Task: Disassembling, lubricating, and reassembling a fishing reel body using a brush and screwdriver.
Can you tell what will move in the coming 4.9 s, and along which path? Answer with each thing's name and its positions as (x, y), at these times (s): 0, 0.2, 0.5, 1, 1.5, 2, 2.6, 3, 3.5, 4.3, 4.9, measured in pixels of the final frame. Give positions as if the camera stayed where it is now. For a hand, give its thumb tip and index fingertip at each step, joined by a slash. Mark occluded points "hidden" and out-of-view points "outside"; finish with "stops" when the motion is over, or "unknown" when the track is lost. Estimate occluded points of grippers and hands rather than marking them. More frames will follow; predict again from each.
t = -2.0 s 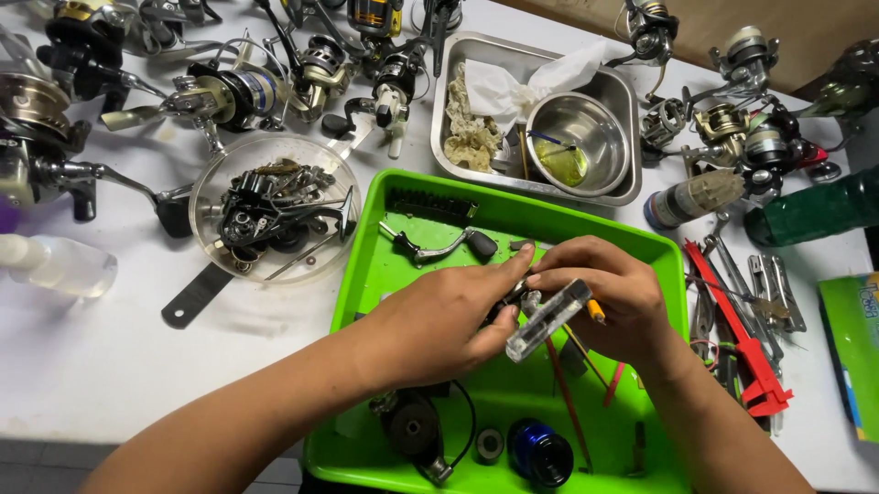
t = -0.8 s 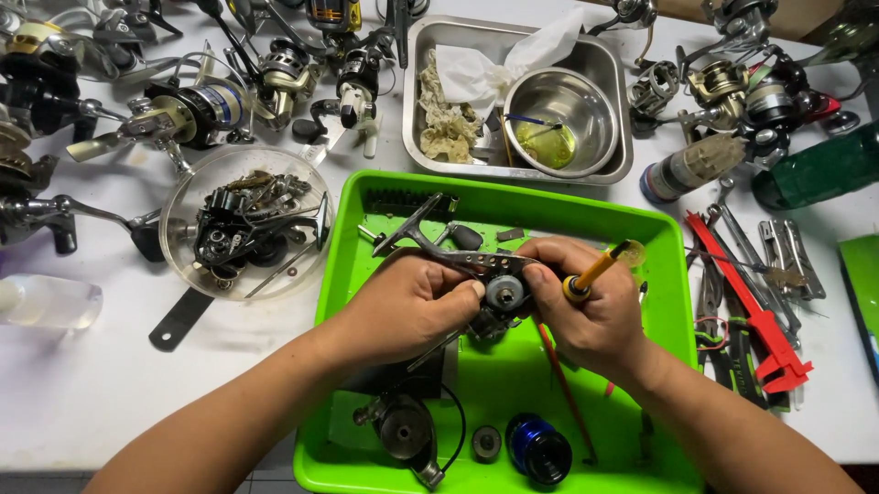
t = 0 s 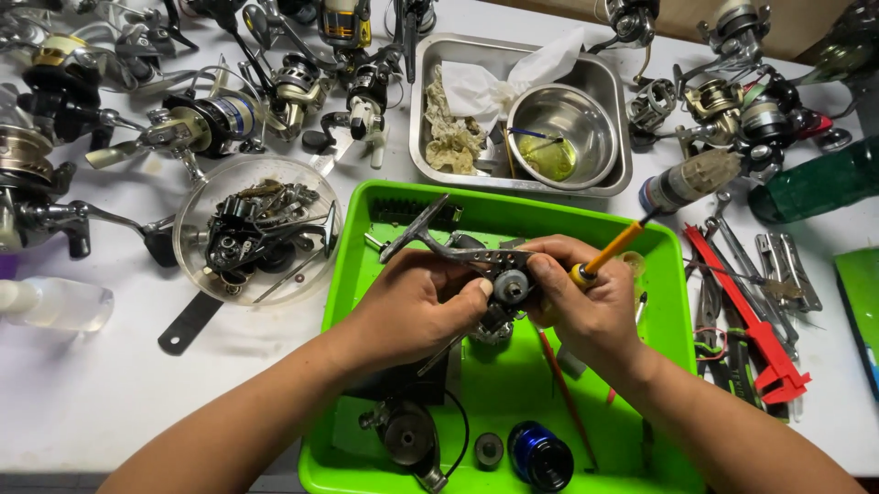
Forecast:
dark metal fishing reel body: (492, 272) (484, 263) (491, 252) (482, 260) (492, 267) (492, 268) (492, 269) (490, 269) (461, 238) (427, 208) (470, 258)
orange and yellow screwdriver: (596, 263) (588, 254) (595, 248) (586, 260) (585, 263) (586, 264) (587, 263) (586, 264) (596, 256) (589, 246) (585, 231)
left hand: (487, 288)/(503, 287) (480, 281)/(497, 284) (494, 299)/(500, 262) (484, 300)/(499, 252) (498, 309)/(493, 304) (500, 315)/(496, 299) (497, 318)/(495, 286) (501, 318)/(501, 281) (474, 283)/(467, 245) (472, 238)/(452, 204) (455, 261)/(475, 197)
right hand: (536, 260)/(519, 257) (534, 257)/(518, 248) (538, 251)/(525, 239) (527, 255)/(517, 238) (528, 266)/(518, 263) (527, 267)/(516, 264) (530, 267)/(517, 261) (530, 267)/(515, 258) (563, 233)/(528, 220) (552, 243)/(534, 217) (560, 253)/(562, 214)

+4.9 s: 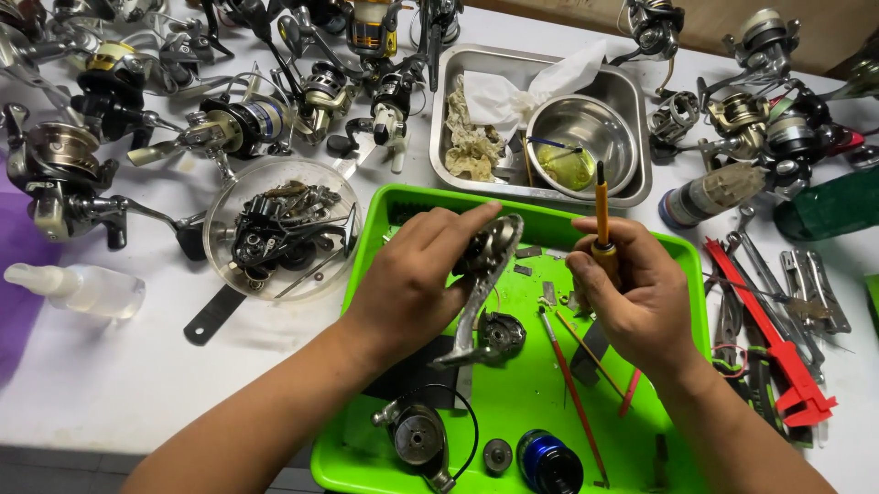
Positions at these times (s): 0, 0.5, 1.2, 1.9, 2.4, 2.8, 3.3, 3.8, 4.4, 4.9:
dark metal fishing reel body: (488, 263) (501, 285) (504, 284) (471, 264) (488, 268) (494, 273) (490, 270) (487, 267) (507, 296) (517, 321)
orange and yellow screwdriver: (603, 240) (589, 250) (591, 251) (592, 252) (578, 256) (570, 259) (579, 254) (575, 255) (601, 278) (598, 325)
left hand: (472, 265)/(495, 203) (471, 257)/(496, 247) (468, 262)/(500, 244) (496, 279)/(489, 230) (513, 306)/(517, 265) (526, 315)/(522, 291) (489, 256)/(494, 299) (487, 253)/(497, 288) (516, 300)/(529, 261) (525, 318)/(544, 290)
right hand: (577, 262)/(580, 223) (556, 272)/(559, 245) (560, 270)/(563, 244) (562, 271)/(567, 243) (553, 273)/(548, 240) (549, 275)/(541, 267) (546, 274)/(544, 270) (542, 269)/(540, 273) (551, 285)/(555, 267) (549, 322)/(552, 301)

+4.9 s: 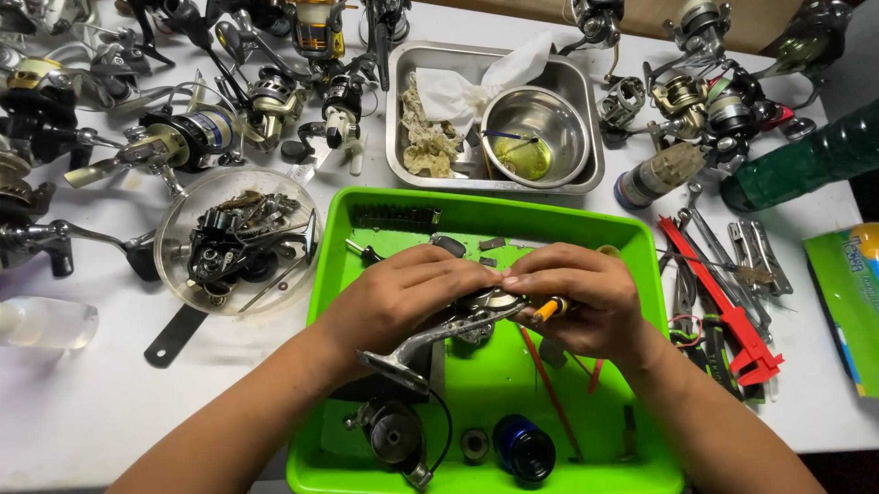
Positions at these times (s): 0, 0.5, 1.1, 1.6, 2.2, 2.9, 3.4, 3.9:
dark metal fishing reel body: (475, 310) (475, 324) (462, 302) (462, 273) (459, 262) (464, 262) (462, 259) (451, 249)
orange and yellow screwdriver: (552, 307) (557, 323) (554, 296) (548, 257) (540, 248) (543, 243) (547, 245) (548, 234)
left hand: (481, 306)/(498, 278) (477, 313)/(503, 291) (477, 332)/(495, 268) (485, 316)/(496, 266) (483, 307)/(479, 280) (472, 303)/(490, 265) (463, 289)/(475, 283) (461, 283)/(476, 258)
right hand: (507, 308)/(507, 288) (511, 318)/(509, 301) (510, 297)/(503, 276) (506, 269)/(497, 255) (501, 262)/(494, 243) (503, 256)/(497, 239) (516, 263)/(500, 236) (522, 251)/(511, 208)

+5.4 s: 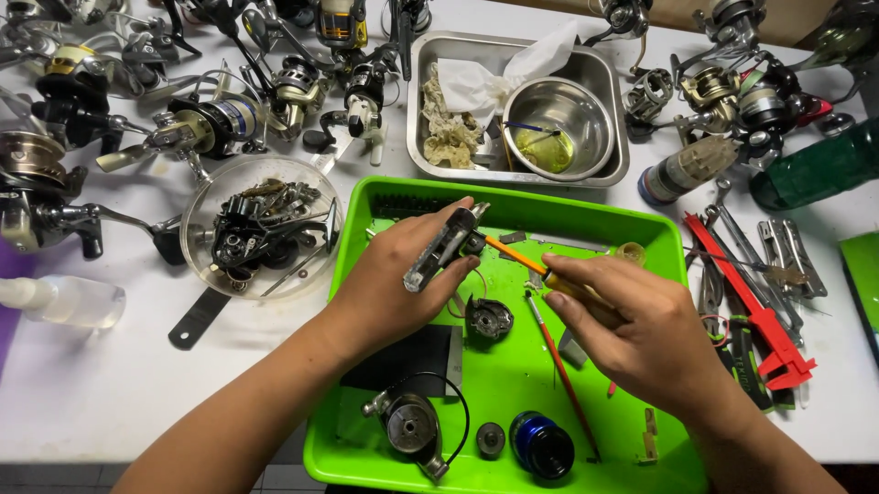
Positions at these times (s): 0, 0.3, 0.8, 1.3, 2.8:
dark metal fishing reel body: (456, 240) (461, 243) (452, 244) (446, 244) (460, 259)
orange and yellow screwdriver: (547, 274) (542, 278) (533, 278) stops
left hand: (472, 264)/(471, 203) (471, 264)/(468, 200) (467, 262)/(463, 202) (460, 264)/(459, 210) (448, 292)/(458, 209)
right hand: (551, 303)/(545, 261) (550, 303)/(532, 268) (530, 294)/(533, 265) (531, 281)/(511, 271) (521, 301)/(510, 260)

